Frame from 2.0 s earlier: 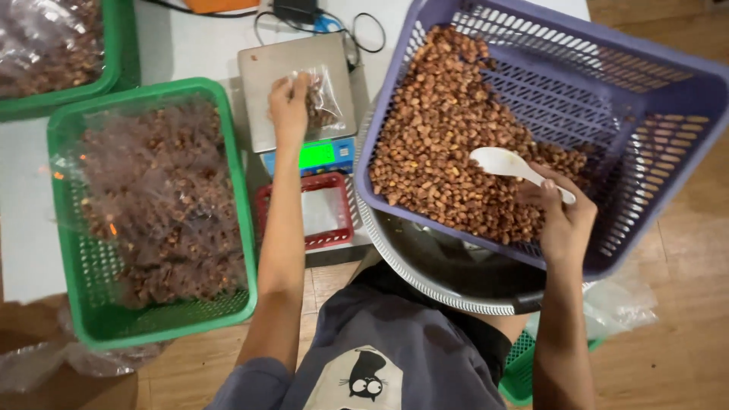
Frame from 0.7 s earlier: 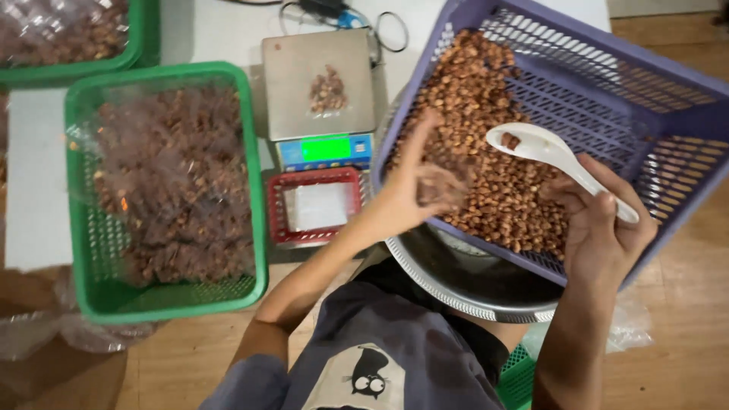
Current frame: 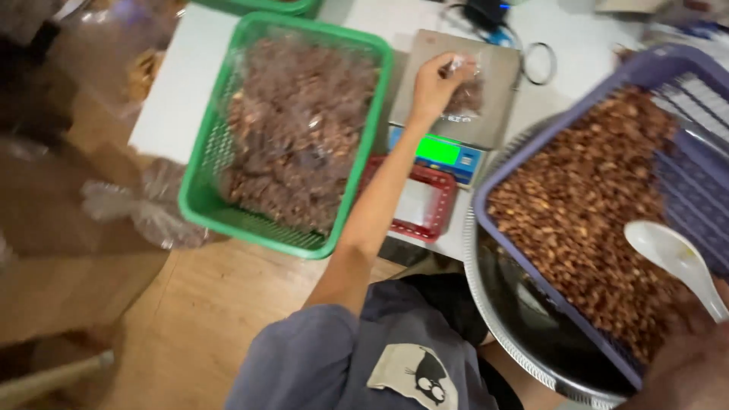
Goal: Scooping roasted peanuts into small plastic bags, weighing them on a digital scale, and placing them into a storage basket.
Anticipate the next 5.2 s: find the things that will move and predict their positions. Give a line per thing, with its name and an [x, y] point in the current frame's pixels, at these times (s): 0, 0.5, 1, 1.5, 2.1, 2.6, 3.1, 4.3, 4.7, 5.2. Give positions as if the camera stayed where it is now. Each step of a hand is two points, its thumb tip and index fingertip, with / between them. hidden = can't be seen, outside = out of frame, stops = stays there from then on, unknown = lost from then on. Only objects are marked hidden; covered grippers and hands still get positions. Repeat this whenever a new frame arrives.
white plastic spoon: [677, 257] [664, 248] [631, 255] [643, 277] [646, 290] [625, 238] [617, 268] [631, 248] [629, 243] [636, 256]
small clear peanut bag: [459, 80] [277, 143] [316, 165] hidden hidden hidden hidden hidden hidden hidden
small clear peanut bag: [464, 96] [287, 146] [321, 166] hidden hidden hidden hidden hidden hidden hidden
small clear peanut bag: hidden hidden hidden hidden [395, 199] [398, 197] [517, 184] [449, 99] [445, 91] [445, 91]
left hand: [474, 70]/[473, 62] [281, 144]/[272, 127] [335, 188]/[303, 142] [332, 172]/[298, 139] [384, 218]/[398, 208] [397, 219]/[396, 214] [506, 211]/[502, 208] [446, 120]/[449, 87] [391, 210]/[399, 201] [380, 213]/[397, 200]
right hand: outside/[718, 286] [699, 297]/[676, 277] [681, 292]/[663, 270] [684, 315]/[674, 294] [687, 311]/[659, 295] [664, 267]/[644, 265] [673, 289]/[638, 277] [661, 264]/[641, 251] [679, 267]/[658, 269] [681, 283]/[651, 270]

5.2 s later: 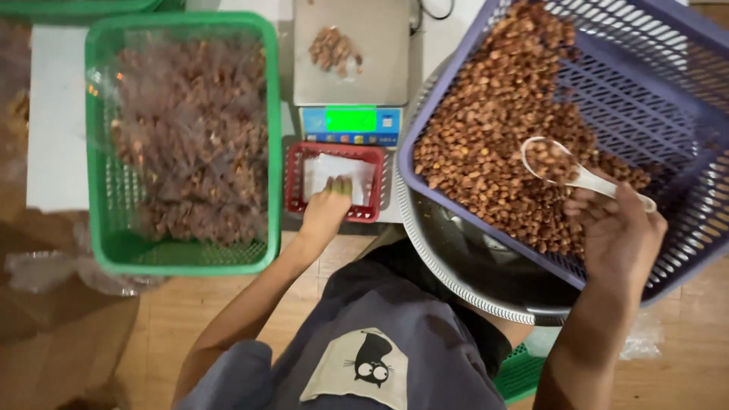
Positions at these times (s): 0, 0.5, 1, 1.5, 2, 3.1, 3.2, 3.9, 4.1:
white plastic spoon: [574, 172] [565, 178] [568, 188] [657, 157] [612, 182] [611, 186] [612, 187] [606, 186] [603, 188]
small clear peanut bag: [334, 51] [334, 51] [334, 51] [334, 51] [334, 51] [502, 206] [506, 207] [496, 207] [490, 201]
small clear peanut bag: [339, 178] [353, 178] [526, 179] [402, 117] [347, 46] [357, 73] stops
left hand: [330, 197]/[343, 179] [357, 182]/[353, 183] [518, 188]/[538, 134] [386, 99]/[390, 92] [371, 44]/[341, 2] [513, 184]/[521, 149] [516, 176]/[527, 152] [516, 206]/[536, 142] [508, 151]/[537, 160]
right hand: [618, 187]/[591, 181] [611, 186]/[585, 199] [604, 199]/[585, 184] [685, 211]/[695, 181] [658, 217]/[644, 193] [656, 217]/[637, 194] [656, 218]/[636, 194] [649, 216]/[630, 195] [647, 217]/[628, 195]

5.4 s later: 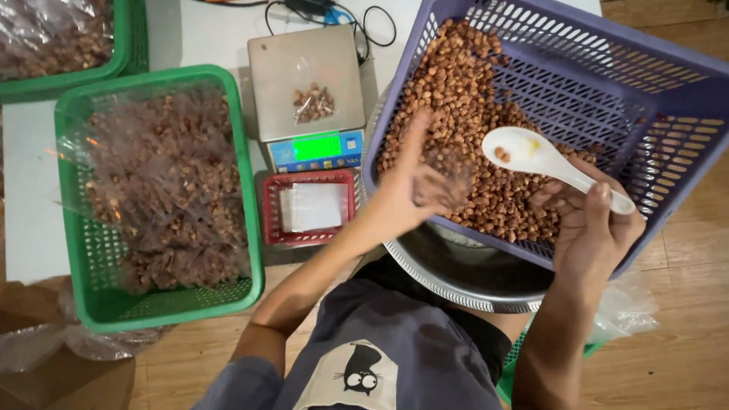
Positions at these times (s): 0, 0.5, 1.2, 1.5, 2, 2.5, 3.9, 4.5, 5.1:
white plastic spoon: [543, 159] [584, 159] [549, 164] [549, 161] [602, 204] [520, 176] [514, 180] [596, 173] [516, 175]
small clear peanut bag: [312, 101] [312, 101] [196, 163] [182, 218] hidden hidden hidden hidden hidden
small clear peanut bag: [444, 179] [400, 157] [202, 147] [184, 211] hidden hidden hidden hidden hidden
small clear peanut bag: hidden hidden hidden hidden [313, 206] [317, 205] [460, 162] [472, 154] [440, 119]
left hand: [452, 215]/[418, 108] [381, 135]/[397, 124] [206, 149]/[209, 144] [180, 220]/[168, 211] [314, 216]/[319, 205] [325, 228]/[331, 225] [457, 194]/[465, 177] [467, 176]/[456, 166] [438, 148]/[430, 147]
right hand: [597, 184]/[572, 164] [640, 209]/[627, 177] [596, 193]/[590, 167] [597, 194]/[584, 166] [634, 223]/[622, 206] [547, 177]/[524, 171] [554, 186]/[532, 178] [623, 197]/[611, 180] [564, 188]/[537, 182]

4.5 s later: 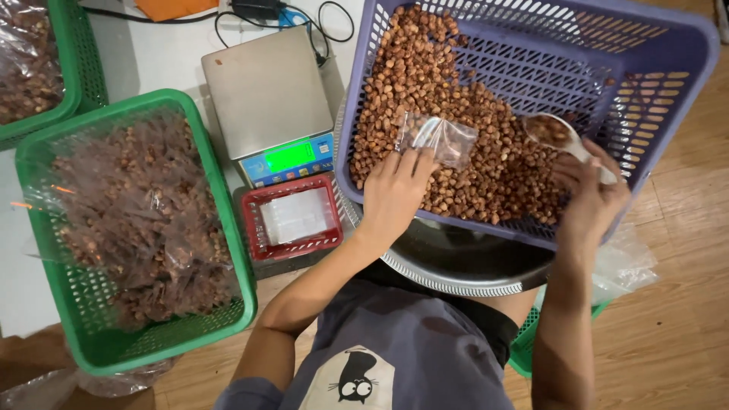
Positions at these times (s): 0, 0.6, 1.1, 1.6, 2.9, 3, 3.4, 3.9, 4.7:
white plastic spoon: [567, 140] [490, 153] [491, 144] [586, 192] [501, 147] [504, 144] [496, 160] [470, 181] [484, 162]
small clear peanut bag: [440, 140] [400, 110] [432, 151] [242, 120] stops
small clear peanut bag: hidden hidden hidden hidden [300, 212] [301, 211] [318, 191] [443, 178] [256, 99]
left hand: [438, 163]/[425, 155] [402, 140]/[395, 140] [443, 169]/[441, 98] [255, 103]/[258, 93] [304, 237]/[311, 226] [306, 238]/[314, 226] [325, 199]/[311, 202] [456, 208]/[444, 134] [259, 91]/[253, 72]
right hand: [596, 161]/[583, 145] [538, 159]/[511, 157] [520, 183]/[512, 155] [640, 194]/[622, 194] [544, 150]/[518, 151] [547, 149]/[528, 163] [541, 156]/[530, 182] [506, 202]/[486, 190] [516, 172]/[500, 159]

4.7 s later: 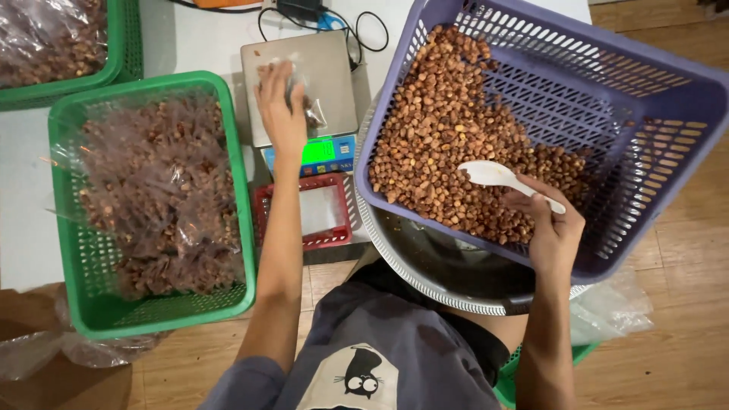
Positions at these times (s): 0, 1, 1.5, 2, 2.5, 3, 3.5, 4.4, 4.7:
white plastic spoon: [505, 178] [558, 159] [549, 163] [563, 152] [544, 181] [532, 170] [539, 181] [519, 166] [515, 169]
small clear peanut bag: [303, 108] [471, 185] [459, 180] [425, 171] [288, 79] [310, 106] stops
small clear peanut bag: [292, 89] [297, 109] [297, 109] [297, 109] [297, 109] [94, 226] [183, 201] hidden hidden
left hand: [295, 82]/[292, 64] [463, 218]/[471, 119] [462, 219]/[452, 115] [438, 181]/[414, 102] [295, 72]/[286, 55] [113, 205]/[96, 204] [203, 202]/[178, 202] [325, 230]/[327, 219] [309, 214]/[312, 215]
right hand: [535, 192]/[521, 178] [624, 178]/[592, 163] [606, 193]/[585, 165] [617, 179]/[596, 155] [591, 194]/[569, 186] [574, 182]/[560, 171] [587, 193]/[572, 181] [554, 175]/[535, 164] [559, 181]/[532, 173]

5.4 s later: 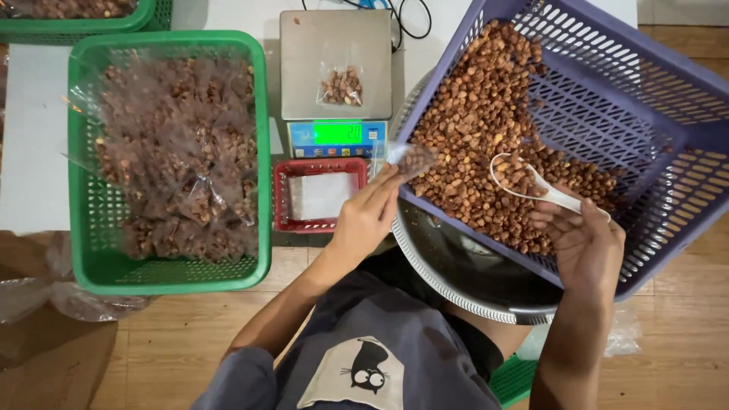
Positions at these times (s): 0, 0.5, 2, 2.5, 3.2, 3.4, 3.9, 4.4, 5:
white plastic spoon: [539, 187] [520, 205] [587, 198] [590, 211] [581, 211] [579, 211] [543, 192] [534, 180] [557, 160]
small clear peanut bag: [341, 84] [341, 84] [445, 168] [478, 208] [469, 202] [464, 199] [338, 81] [279, 33] [349, 82]
small clear peanut bag: [401, 161] [460, 184] [350, 78] stops
left hand: [395, 193]/[402, 178] [467, 210]/[455, 196] [440, 147]/[474, 142] [485, 213]/[503, 191] [488, 191]/[501, 187] [475, 163]/[491, 186] [329, 64]/[336, 58] [299, 18]/[266, 5] [388, 104]/[335, 33]
right hand: [583, 203]/[554, 188] [566, 197]/[527, 202] [632, 231]/[617, 205] [633, 245]/[618, 219] [625, 244]/[608, 220] [624, 244]/[604, 220] [571, 209]/[559, 197] [577, 198]/[551, 182] [585, 179]/[572, 159]

